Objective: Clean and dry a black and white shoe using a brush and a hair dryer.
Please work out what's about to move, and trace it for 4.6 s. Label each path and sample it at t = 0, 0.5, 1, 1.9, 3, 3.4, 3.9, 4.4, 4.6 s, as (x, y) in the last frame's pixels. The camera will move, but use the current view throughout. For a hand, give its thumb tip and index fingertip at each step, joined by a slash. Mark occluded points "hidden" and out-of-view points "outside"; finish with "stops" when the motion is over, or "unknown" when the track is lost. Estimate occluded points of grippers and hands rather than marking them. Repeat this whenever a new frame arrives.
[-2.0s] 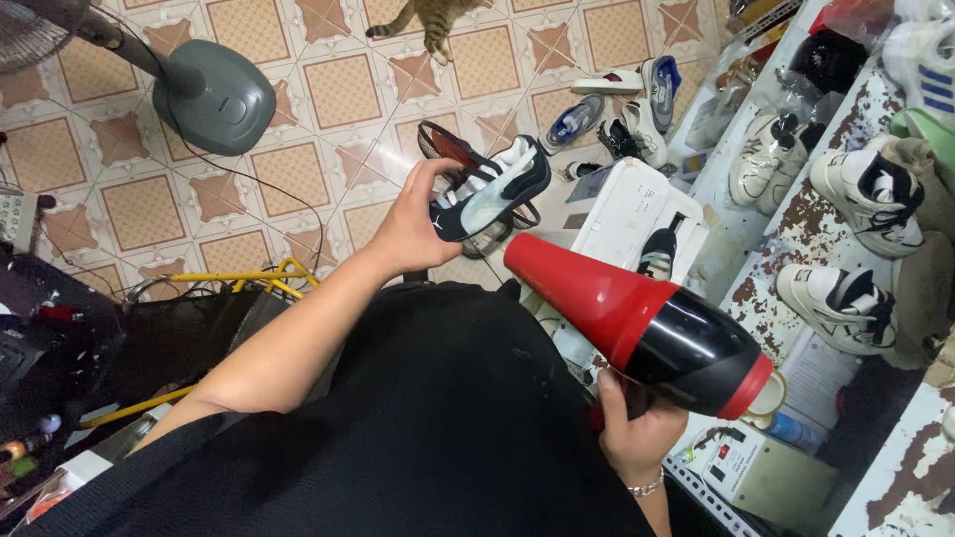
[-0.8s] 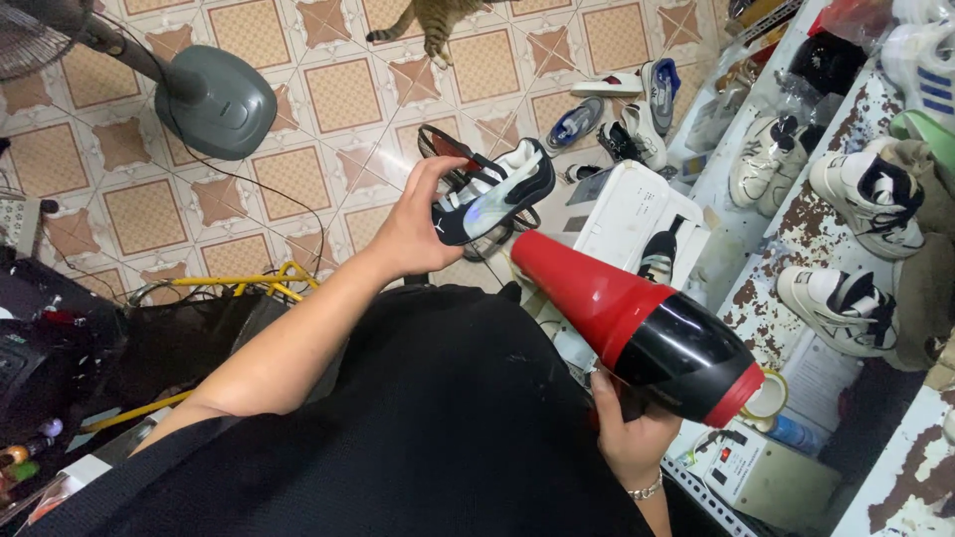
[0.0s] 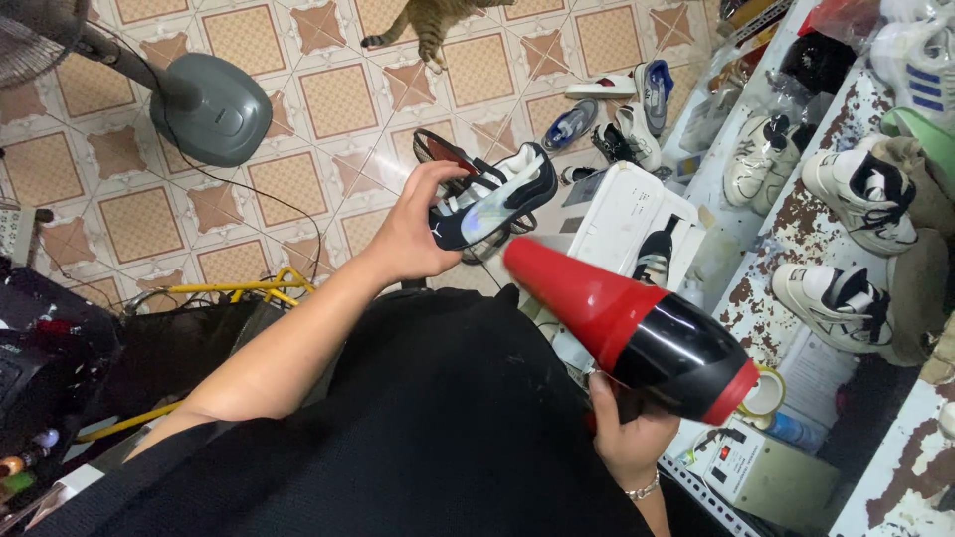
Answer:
red and black hair dryer: (634, 328) (644, 326) (648, 329) (653, 330) (602, 312) (777, 305) (809, 320) stops
black and white strapped shoe: (495, 200) (497, 198) (496, 196) (495, 197) (506, 204) (504, 232) (494, 228) (500, 232) (499, 236)
left hand: (461, 245)/(466, 173) (461, 245)/(465, 169) (462, 246)/(468, 170) (460, 244)/(462, 172) (477, 238)/(481, 204) (480, 262)/(479, 232) (474, 259)/(463, 235) (487, 261)/(481, 231) (487, 265)/(482, 236)
right hand: (598, 379)/(624, 354) (606, 376)/(617, 359) (605, 376)/(628, 353) (608, 376)/(632, 352) (577, 362)/(600, 344) (720, 332)/(746, 340) (763, 325)/(798, 337) (660, 263)/(675, 262) (656, 270)/(664, 275)

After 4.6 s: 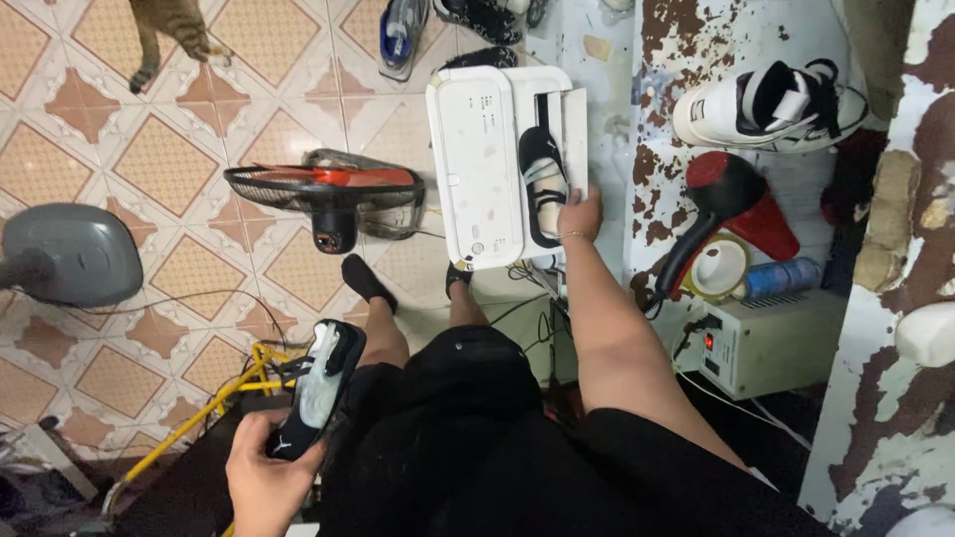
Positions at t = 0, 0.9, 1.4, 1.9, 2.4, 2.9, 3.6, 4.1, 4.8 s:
black and white strapped shoe: (318, 391) (325, 385) (328, 384) (330, 388) (331, 388) (336, 369) (248, 471) (228, 478) (214, 488)
black and white strapped shoe: (543, 185) (534, 192) (520, 200) (527, 202) (519, 211) (427, 372) outside outside outside
left hand: (321, 436)/(292, 419) (325, 435)/(296, 418) (329, 433)/(303, 415) (325, 437)/(301, 419) (326, 439)/(299, 418) (356, 422)/(307, 410) (334, 524)/(325, 499) outside/(320, 509) outside
right hand: (575, 191)/(588, 186) (507, 247)/(521, 239) (483, 255)/(487, 244) (479, 255)/(484, 238) (513, 234)/(536, 226) (420, 390)/(473, 302) outside/(379, 468) outside/(367, 478) (378, 530)/(387, 420)

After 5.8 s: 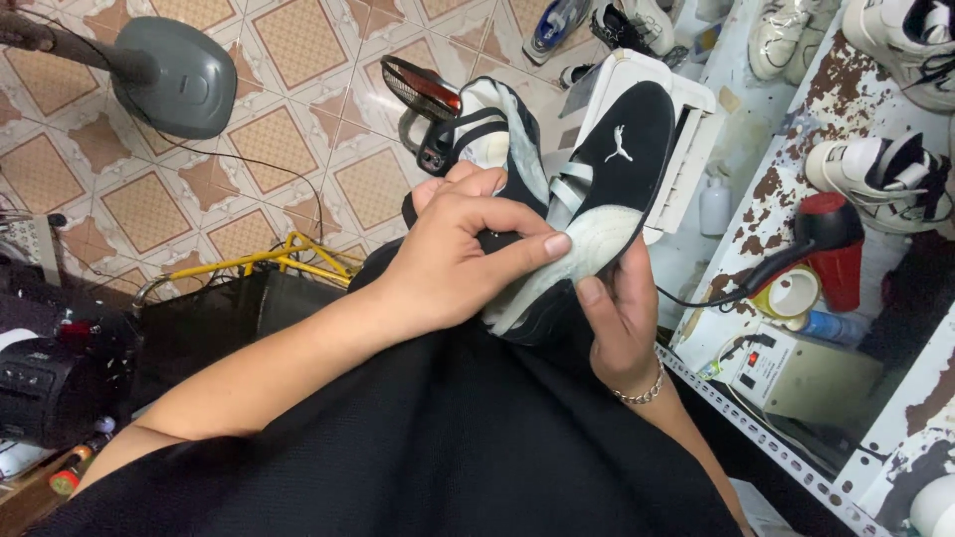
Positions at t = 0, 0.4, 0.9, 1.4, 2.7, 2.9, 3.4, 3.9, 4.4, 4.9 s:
red and black hair dryer: (828, 239) (828, 239) (828, 239) (828, 239) (828, 239) (800, 230) (801, 221) (751, 250) (667, 293) (644, 307)
black and white strapped shoe: (497, 149) (492, 149) (437, 208) (412, 247) (492, 206) (478, 201) (466, 199) (432, 172) (416, 156) (402, 157)
black and white strapped shoe: (592, 212) (619, 181) (634, 166) (606, 160) (590, 172) stops
left hand: (557, 256)/(547, 247) (514, 234)/(532, 216) (445, 267)/(450, 243) (411, 302)/(406, 264) (459, 296)/(470, 237) (446, 294)/(457, 231) (426, 259)/(440, 242) (434, 269)/(423, 213) (428, 249)/(410, 201) (418, 241)/(397, 192)
right hand: (588, 283)/(606, 212) (618, 237)/(621, 180) (617, 189)/(638, 171) (604, 182)/(598, 173) (729, 228)/(788, 241) (707, 236)/(770, 251) (748, 262)/(779, 269) (696, 301)/(705, 308) (610, 352)/(656, 306) (596, 350)/(633, 315)

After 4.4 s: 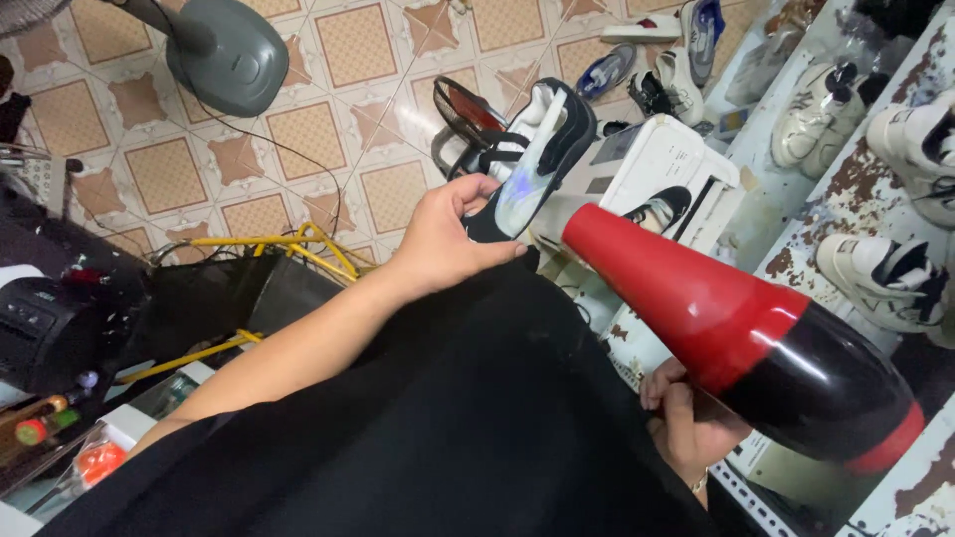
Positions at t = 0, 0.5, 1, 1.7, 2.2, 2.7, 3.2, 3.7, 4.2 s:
red and black hair dryer: (754, 340) (726, 349) (725, 334) (716, 328) (718, 332) (721, 338) (706, 334) (736, 336) (741, 340)
black and white strapped shoe: (531, 164) (519, 162) (507, 164) (485, 169) (493, 174) (494, 178) (494, 178) (500, 165) (502, 154)
left hand: (521, 254)/(512, 205) (517, 244)/(502, 194) (490, 241)/(470, 140) (458, 226)/(428, 141) (470, 227)/(431, 150) (475, 228)/(434, 158) (474, 231)/(437, 171) (475, 223)/(433, 179) (480, 208)/(401, 187)
right hand: (672, 387)/(725, 351) (656, 383)/(698, 356) (654, 375)/(712, 342) (645, 372)/(701, 331) (647, 375)/(700, 336) (648, 376)/(717, 342) (637, 372)/(699, 340) (654, 371)/(713, 335) (655, 377)/(724, 338)

